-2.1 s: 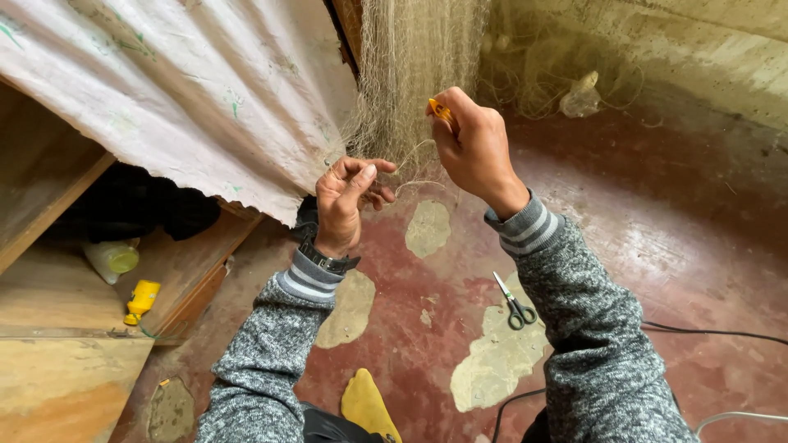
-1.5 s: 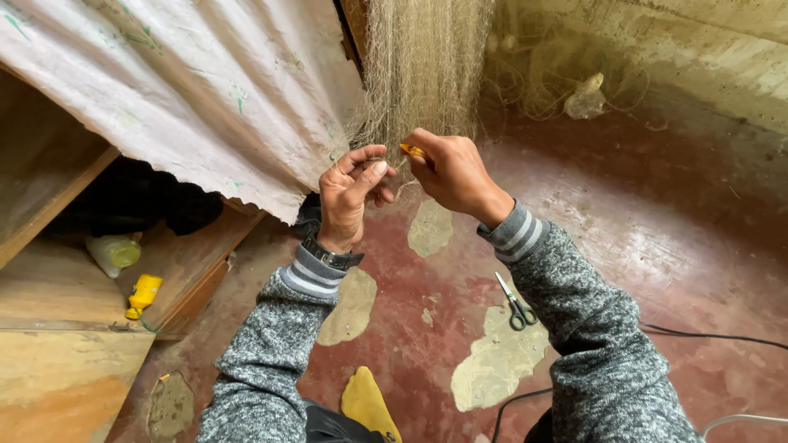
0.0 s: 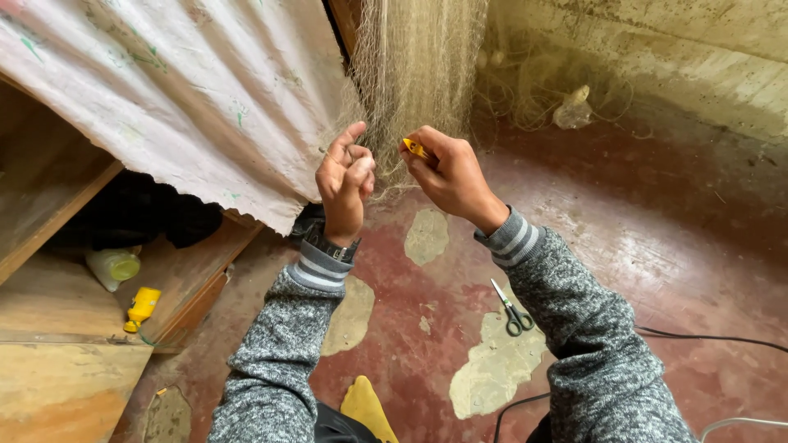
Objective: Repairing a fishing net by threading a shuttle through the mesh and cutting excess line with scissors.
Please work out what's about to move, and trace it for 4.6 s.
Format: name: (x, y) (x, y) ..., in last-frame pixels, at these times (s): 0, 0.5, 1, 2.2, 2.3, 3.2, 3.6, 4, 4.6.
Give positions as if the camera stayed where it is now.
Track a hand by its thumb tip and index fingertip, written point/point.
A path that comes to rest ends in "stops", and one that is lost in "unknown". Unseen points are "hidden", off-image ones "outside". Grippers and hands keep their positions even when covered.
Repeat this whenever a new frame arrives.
yellow netting shuttle: (416, 149) (414, 152) (413, 150) (379, 162) (394, 136) (429, 105) (356, 122) (342, 123) (353, 126)
pale fishing net: (416, 80) (422, 80) (417, 82) (415, 78) (412, 79) (406, 73) stops
left hand: (364, 154)/(363, 127) (380, 137)/(385, 142) (371, 135)/(379, 136) (332, 134)/(344, 139) (323, 135)/(342, 141) (329, 143)/(319, 129) (339, 148)/(330, 130) stops
right hand: (405, 156)/(403, 151) (408, 162)/(406, 157) (406, 160)/(401, 159) (366, 166)/(353, 146) (378, 144)/(367, 125) (412, 103)/(405, 102) (374, 124)/(359, 114) (360, 126)/(345, 120) (350, 128)/(340, 115)

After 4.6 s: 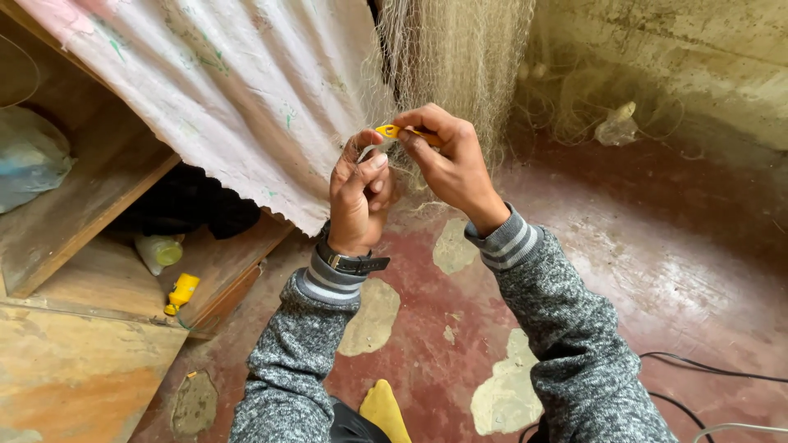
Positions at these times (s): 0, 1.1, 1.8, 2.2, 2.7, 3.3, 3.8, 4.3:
yellow netting shuttle: (404, 133) (417, 128) (473, 86) (422, 141) (415, 131) (418, 133) (467, 134) (451, 133)
left hand: (383, 155)/(381, 135) (398, 156)/(401, 132) (398, 160)/(401, 145) (396, 163)/(400, 139) (396, 166)/(401, 141) (397, 165)/(400, 140) stops
right hand: (401, 134)/(392, 122) (426, 97)/(412, 127) (482, 89)/(477, 79) (440, 142)/(438, 138) (426, 129)/(417, 132) (428, 135)/(417, 135) (418, 130)/(424, 129) (421, 127)/(410, 117)

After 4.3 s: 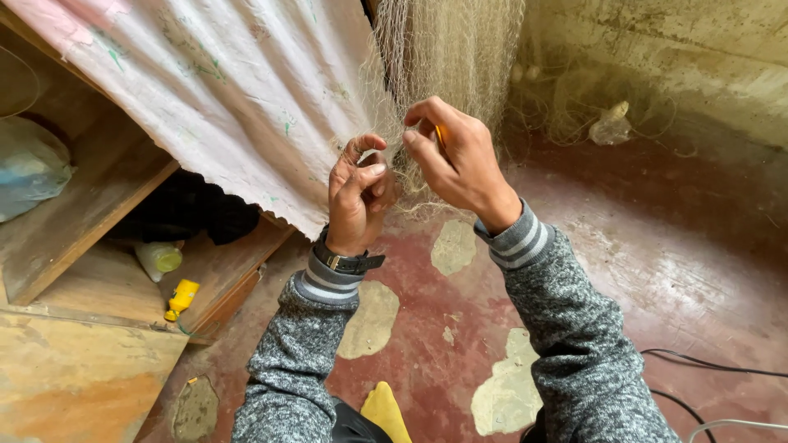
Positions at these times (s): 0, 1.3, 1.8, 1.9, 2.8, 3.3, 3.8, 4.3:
yellow netting shuttle: (440, 135) (387, 138) (388, 139) stops
left hand: (383, 166)/(385, 142) (369, 147)/(376, 138) stops
right hand: (410, 130)/(399, 120) (401, 138)/(390, 132) (403, 141)/(393, 134) stops

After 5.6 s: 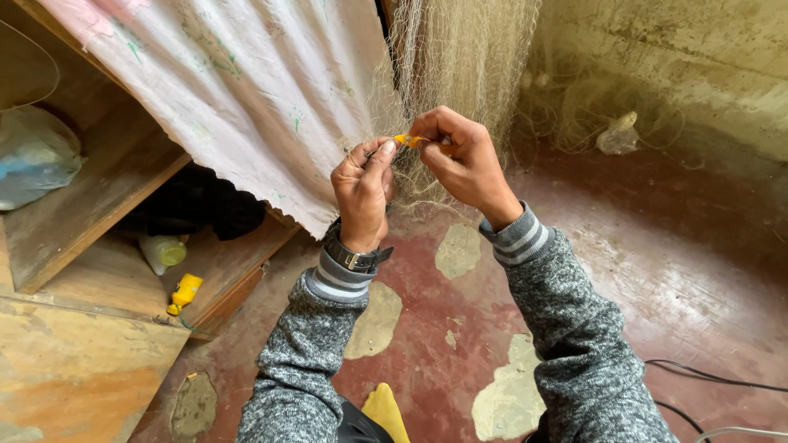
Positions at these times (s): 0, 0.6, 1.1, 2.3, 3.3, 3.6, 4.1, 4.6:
yellow netting shuttle: (410, 140) (417, 143) (404, 133) (445, 146) (420, 198) (495, 195) (521, 378) (552, 416)
pale fishing net: (462, 80) (462, 80) (466, 86) (475, 103) (472, 99) (462, 103) (420, 100) (401, 104)
left hand: (390, 145)/(395, 142) (390, 147)/(396, 142) (402, 149)/(408, 147) (412, 155)/(420, 152) (417, 151)/(421, 154) (376, 142)/(398, 136) (359, 163)/(380, 165) (350, 181)/(371, 174)
right hand: (421, 146)/(408, 137) (416, 138)/(404, 133) (422, 135)/(410, 119) (461, 156)/(460, 148) (439, 194)/(420, 194) (480, 165)/(466, 146) (412, 231)/(408, 227) (439, 253)/(470, 185)

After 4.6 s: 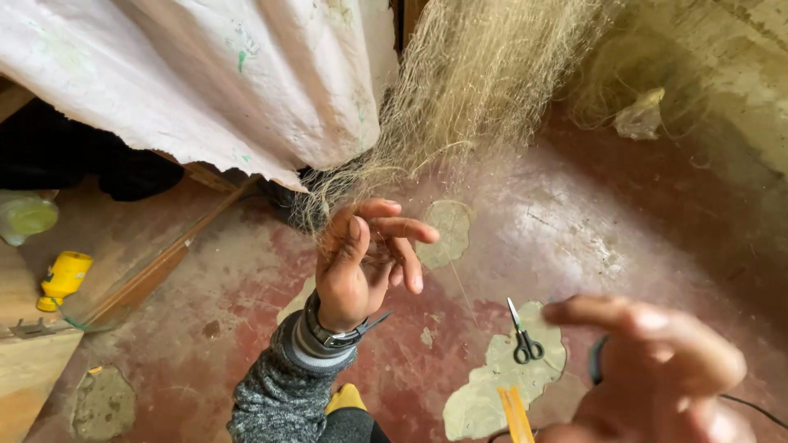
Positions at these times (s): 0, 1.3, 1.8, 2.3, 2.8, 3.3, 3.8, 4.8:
black-handled scissors: (522, 335) (529, 287) (470, 231) (469, 226) (533, 248) (479, 310) (471, 302) (455, 284)
pale fishing net: (474, 92) (445, 104) (441, 100) (431, 99) (427, 98) (443, 104) (476, 111) (481, 212)
left hand: (357, 221)/(396, 214) (387, 216)/(413, 216) (393, 220)/(422, 222) (394, 220)/(423, 222) (383, 211)/(410, 215) (363, 217)/(393, 214) (334, 210)/(366, 220) (351, 169)/(363, 187)
right hand: (545, 429)/(624, 324) (515, 293)/(541, 264) (463, 249)/(478, 225) (461, 249)/(474, 224) (492, 273)/(514, 247) (472, 323)/(480, 320) (537, 249)/(489, 215) (581, 310)/(548, 280)

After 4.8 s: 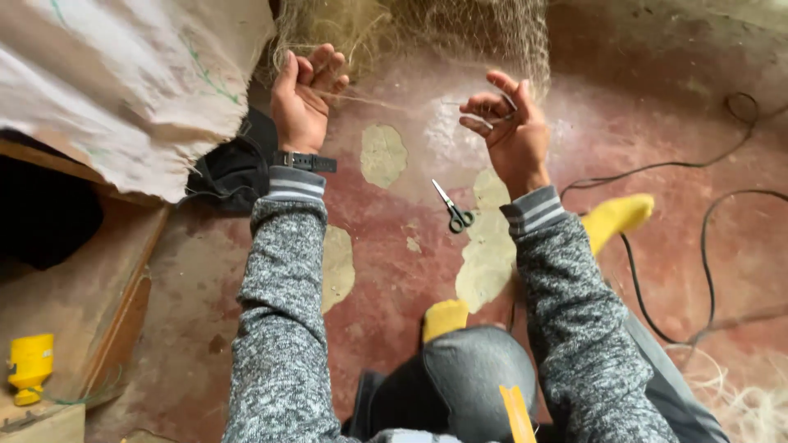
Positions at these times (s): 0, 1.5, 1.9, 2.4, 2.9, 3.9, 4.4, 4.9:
black-handled scissors: (452, 208) (452, 208) (452, 208) (452, 208) (452, 208) (452, 208) (422, 163) (384, 151)
pale fishing net: (412, 37) (373, 116) (384, 88) (335, 87) (335, 87) (329, 81) (319, 81) (312, 77)
left hand: (287, 56)/(306, 72) (272, 130)/(273, 134) (359, 141)/(363, 111) (337, 129)/(339, 134) (320, 148)/(336, 151) (313, 154)/(342, 148) (295, 149)/(330, 141) (291, 144)/(327, 131)
right hand: (525, 80)/(491, 75) (471, 140)/(441, 131) (480, 132)/(453, 127) (461, 135)/(435, 134) (461, 140)/(434, 134) (435, 169)/(438, 155) (437, 195)/(441, 180) (414, 194)/(413, 179)

